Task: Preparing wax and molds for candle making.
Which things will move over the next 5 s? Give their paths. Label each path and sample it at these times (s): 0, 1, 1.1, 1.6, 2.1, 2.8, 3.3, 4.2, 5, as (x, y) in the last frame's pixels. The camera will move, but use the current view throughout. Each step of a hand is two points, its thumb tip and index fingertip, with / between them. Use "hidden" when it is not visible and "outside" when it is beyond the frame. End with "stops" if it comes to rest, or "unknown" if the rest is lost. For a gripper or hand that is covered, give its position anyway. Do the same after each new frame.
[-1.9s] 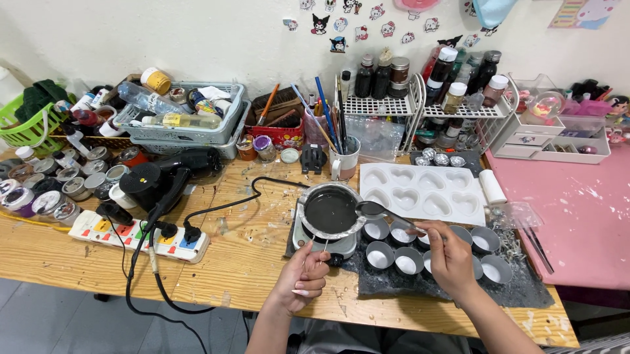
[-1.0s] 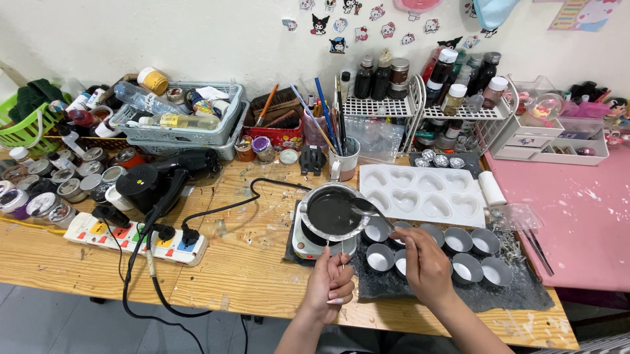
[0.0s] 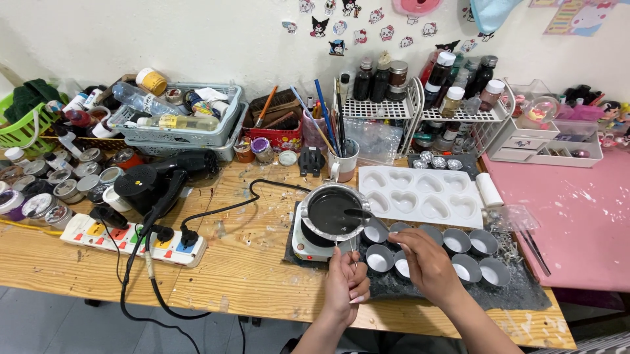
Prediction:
metal spoon: (372, 222) (374, 200) (364, 200) (336, 199) (326, 205) (335, 207) (339, 206) (355, 203) (353, 183)
left hand: (334, 246)/(355, 260) (337, 246)/(358, 258) (339, 245)/(361, 256) (340, 247)/(362, 257) (331, 247)/(349, 263) (328, 246)/(343, 262) (322, 244)/(334, 261) (299, 237)/(318, 248) (288, 223)/(293, 224)
right hand: (401, 245)/(394, 236) (390, 205)/(389, 199) (370, 196)/(375, 192) (332, 175)/(338, 174) (311, 177)/(319, 176) (323, 178)/(327, 176) (324, 182)/(326, 177) (356, 191)/(361, 192) (374, 182)/(370, 179)

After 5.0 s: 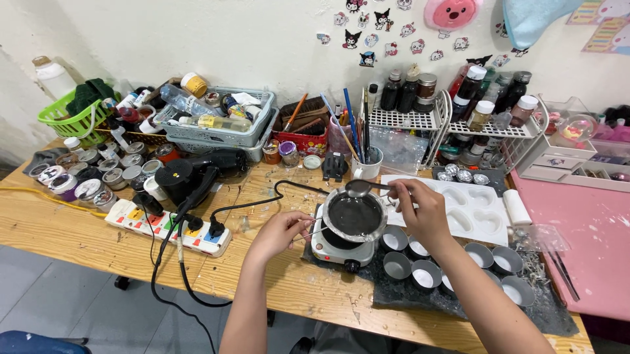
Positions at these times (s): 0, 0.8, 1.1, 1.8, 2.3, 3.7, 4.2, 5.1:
metal spoon: (376, 187) (363, 190) (363, 188) (365, 195) (363, 192) (356, 192) (359, 195) (351, 206)
right hand: (397, 187)/(392, 184) (383, 196)/(380, 194) (377, 198)/(374, 192) (390, 197)/(384, 196) (380, 201)/(375, 195) (368, 211)/(365, 201) (381, 207)/(376, 203) (365, 205)/(361, 201)

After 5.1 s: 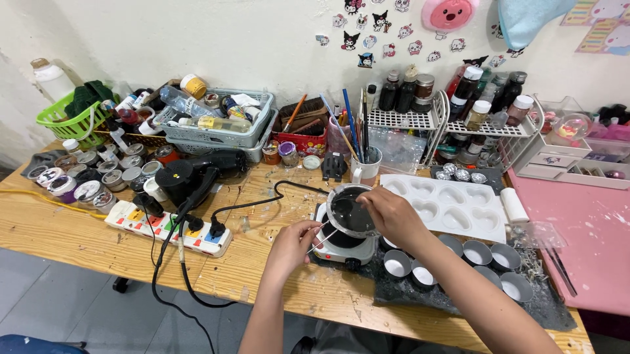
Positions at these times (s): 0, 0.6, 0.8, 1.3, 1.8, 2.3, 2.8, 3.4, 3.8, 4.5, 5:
metal spoon: (352, 206) (363, 194) (351, 197) (349, 208) (347, 194) (344, 205) (349, 199) (344, 199) (346, 202) (357, 195) (358, 204)
left hand: (318, 229)/(322, 227) (348, 252)/(346, 244) (358, 257)/(365, 251) (355, 241)/(373, 261) stops
right hand: (366, 204)/(362, 200) (379, 199)/(384, 198) (371, 212)/(377, 205) (363, 210)/(367, 207) (374, 210)/(358, 190) (372, 220)/(358, 201) (372, 212)/(361, 196) (367, 213)/(358, 198) (366, 211)/(358, 202) (378, 206)/(369, 195) (378, 214)/(371, 205)

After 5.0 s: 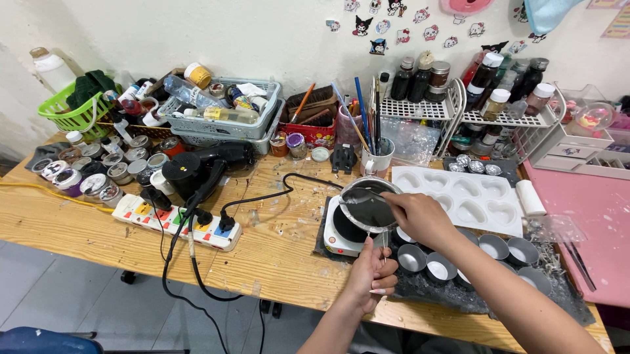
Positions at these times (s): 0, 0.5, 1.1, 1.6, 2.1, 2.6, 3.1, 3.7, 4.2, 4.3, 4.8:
metal spoon: (370, 196) (361, 198) (367, 204) (385, 202) (369, 201) (392, 203) (382, 211) (380, 227) (385, 214) (393, 214) (398, 217)
right hand: (391, 206)/(383, 197) (385, 207)/(372, 196) (395, 214)/(377, 201) (409, 210)/(396, 200) (397, 211)/(379, 197) (424, 211)/(402, 199) (420, 222)/(384, 205) (421, 235)/(381, 216) (419, 228)/(389, 209) (423, 227)/(395, 209) (424, 230)/(400, 209)

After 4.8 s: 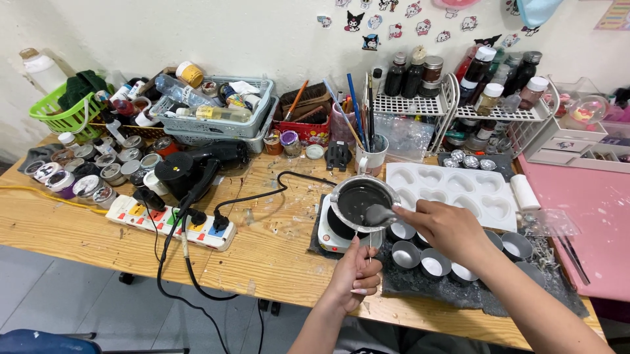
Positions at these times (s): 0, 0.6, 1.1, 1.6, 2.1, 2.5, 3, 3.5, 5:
metal spoon: (390, 214) (364, 189) (367, 189) (369, 190) (372, 190) (368, 201) (380, 196) (378, 189) (378, 198)
right hand: (417, 226)/(392, 206) (381, 187)/(382, 190) (356, 191)/(359, 196) (360, 190)/(363, 195) (386, 185)/(385, 183) (382, 205)/(379, 199) (396, 199)/(394, 194) (401, 187)/(393, 187) (382, 195)/(386, 192)

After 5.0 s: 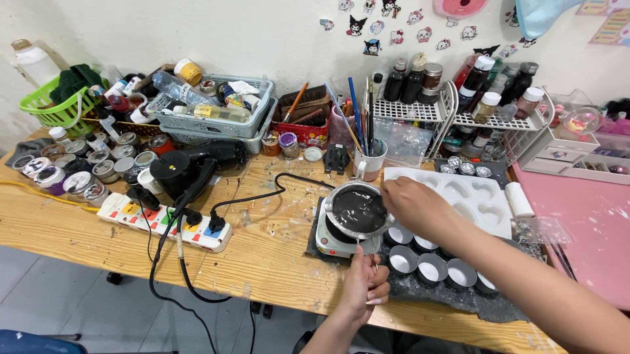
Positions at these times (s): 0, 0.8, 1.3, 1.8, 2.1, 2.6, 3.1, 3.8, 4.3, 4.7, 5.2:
metal spoon: (380, 201) (355, 199) (381, 199) (385, 203) (366, 200) (364, 202) (350, 205) (355, 205) (384, 210) (381, 212) (388, 200)
left hand: (356, 246)/(378, 262) (354, 245)/(373, 262) (352, 245)/(370, 262) (355, 247)/(377, 262) (357, 247)/(379, 263) (356, 246)/(378, 264) (357, 248)/(377, 266) (355, 245)/(374, 263) (352, 244)/(370, 262) (356, 244)/(376, 260) (326, 230)/(333, 232)
right hand: (384, 198)/(389, 195) (366, 200)/(358, 196) (406, 207)/(393, 200) (388, 189)/(395, 186) (358, 170)/(365, 175) (358, 175)/(366, 178) (346, 189)/(346, 187) (361, 195)/(357, 192) (395, 211)/(394, 207) (397, 199)/(389, 205) (397, 192)/(393, 196)

